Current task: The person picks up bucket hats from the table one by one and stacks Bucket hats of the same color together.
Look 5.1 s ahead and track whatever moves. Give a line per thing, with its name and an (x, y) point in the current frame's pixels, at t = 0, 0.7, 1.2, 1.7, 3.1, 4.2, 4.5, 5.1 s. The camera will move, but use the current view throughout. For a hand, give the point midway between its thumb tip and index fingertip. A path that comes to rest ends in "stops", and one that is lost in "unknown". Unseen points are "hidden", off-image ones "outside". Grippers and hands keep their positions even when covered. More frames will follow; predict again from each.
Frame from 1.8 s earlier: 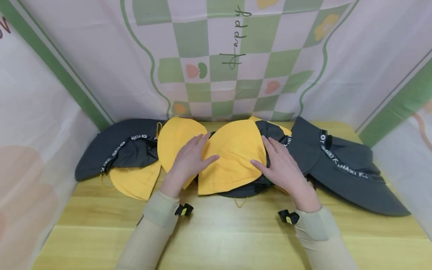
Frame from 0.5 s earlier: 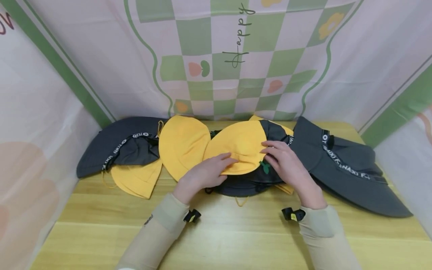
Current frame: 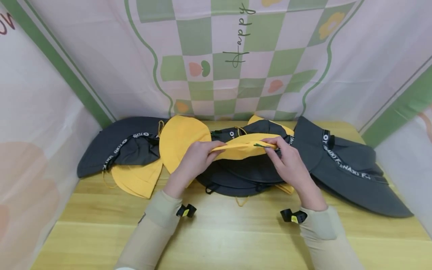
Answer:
yellow bucket hat with green sprout: (243, 146) (245, 151) (262, 146) (268, 146) (268, 146) (259, 143) (256, 143) (254, 136)
yellow bucket hat with green sprout: (181, 140) (181, 140) (181, 140) (183, 144) (186, 150) (194, 152) (200, 154) (219, 154)
left hand: (235, 149) (228, 139) (218, 137) (217, 138) (211, 136) (204, 129) (210, 129) (221, 134)
right hand: (273, 145) (291, 137) (308, 133) (315, 132) (315, 133) (305, 132) (300, 134) (282, 138)

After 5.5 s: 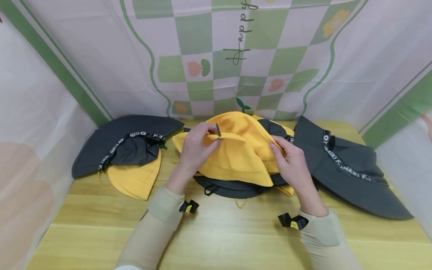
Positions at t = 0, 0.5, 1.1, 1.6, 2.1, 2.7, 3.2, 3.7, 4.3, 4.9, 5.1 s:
yellow bucket hat with green sprout: (251, 131) (245, 124) (243, 125) (244, 123) (246, 121) hidden hidden hidden hidden hidden hidden
yellow bucket hat with green sprout: (229, 159) (235, 156) (236, 156) (238, 155) (240, 153) (245, 153) stops
yellow bucket hat with green sprout: (134, 179) (134, 179) (134, 179) (134, 179) (134, 179) (134, 179) (123, 176) (124, 176) (128, 173) (162, 140) (160, 141)
left hand: (229, 135) (239, 131) (230, 141) (228, 135) (228, 130) (202, 135) (170, 153) (166, 156) (167, 151) (168, 136) (166, 133)
right hand: (277, 141) (267, 149) (269, 152) (277, 146) (278, 141) stops

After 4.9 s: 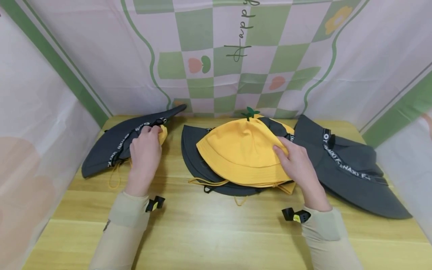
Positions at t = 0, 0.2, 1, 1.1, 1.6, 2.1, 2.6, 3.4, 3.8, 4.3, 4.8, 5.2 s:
yellow bucket hat with green sprout: (243, 152) (243, 152) (241, 153) (242, 153) (242, 152) (246, 151) (251, 150) (263, 141) (260, 134) hidden hidden hidden
yellow bucket hat with green sprout: (161, 137) (159, 138) (163, 147) (163, 146) (161, 137) (168, 136) (185, 151) (234, 158) (238, 158) (238, 156) (239, 156) (235, 157)
dark gray bucket hat with lettered band: (121, 141) (120, 139) (141, 141) stops
left hand: (167, 133) (165, 130) (164, 128) (161, 127) (149, 117) (146, 112) (165, 121) (228, 137) (230, 133) (230, 134) (225, 135) (225, 147)
right hand: (281, 142) (282, 142) (284, 145) (285, 144) (284, 141) (286, 140) (283, 140) (276, 141) (273, 143) (266, 151) stops

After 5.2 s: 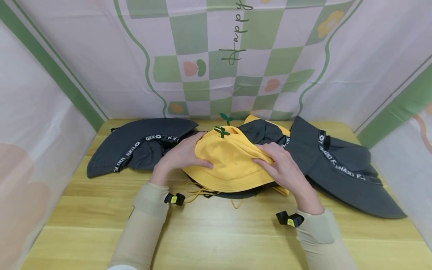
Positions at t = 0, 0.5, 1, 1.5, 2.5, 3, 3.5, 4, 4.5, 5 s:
yellow bucket hat with green sprout: (229, 160) (234, 159) (235, 157) (227, 154) (225, 152) (224, 152) (221, 150) (221, 150) (222, 149) (218, 147)
yellow bucket hat with green sprout: (281, 129) (281, 129) (281, 129) (281, 129) (275, 125) (271, 123) (270, 119) (270, 105) (271, 99) (281, 94)
dark gray bucket hat with lettered band: (266, 135) (266, 135) (266, 135) (266, 135) (266, 135) (266, 135) (278, 149) (282, 144) (285, 140) (288, 140)
left hand: (222, 149) (223, 152) (225, 148) (217, 140) (212, 140) (212, 140) (211, 140) (211, 137) (210, 135) (209, 134)
right hand: (262, 155) (268, 148) (271, 145) (271, 143) (292, 127) (290, 129) (293, 126) (299, 112) (305, 100) (319, 81)

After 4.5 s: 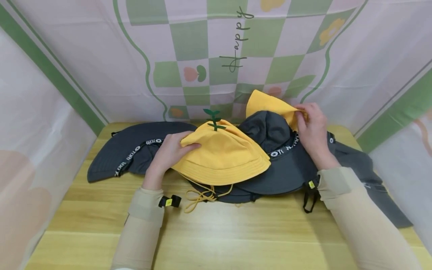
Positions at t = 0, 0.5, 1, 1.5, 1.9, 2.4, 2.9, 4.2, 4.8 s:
yellow bucket hat with green sprout: (221, 155) (217, 154) (212, 149) (211, 150) (207, 149) (205, 148) (197, 152) (210, 172) (224, 168)
yellow bucket hat with green sprout: (272, 106) (282, 101) (309, 101) (293, 121) (279, 135) (271, 134) (253, 131) (230, 135) (222, 129)
dark gray bucket hat with lettered band: (282, 154) (284, 156) (275, 165) stops
left hand: (210, 141) (208, 140) (201, 136) (200, 131) (201, 127) (204, 128) (203, 127) (213, 143) (206, 134)
right hand: (306, 108) (320, 90) (355, 73) (322, 89) (288, 107) (248, 126) (224, 140) (217, 112) (262, 95)

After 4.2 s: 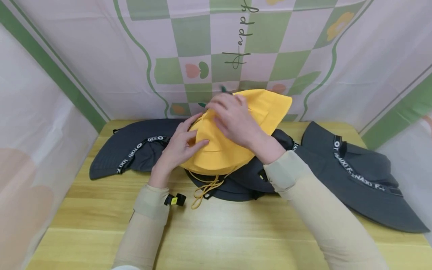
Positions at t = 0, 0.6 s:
yellow bucket hat with green sprout: (213, 172) (226, 168)
yellow bucket hat with green sprout: (233, 133) (224, 127)
left hand: (216, 142) (208, 132)
right hand: (220, 111) (266, 92)

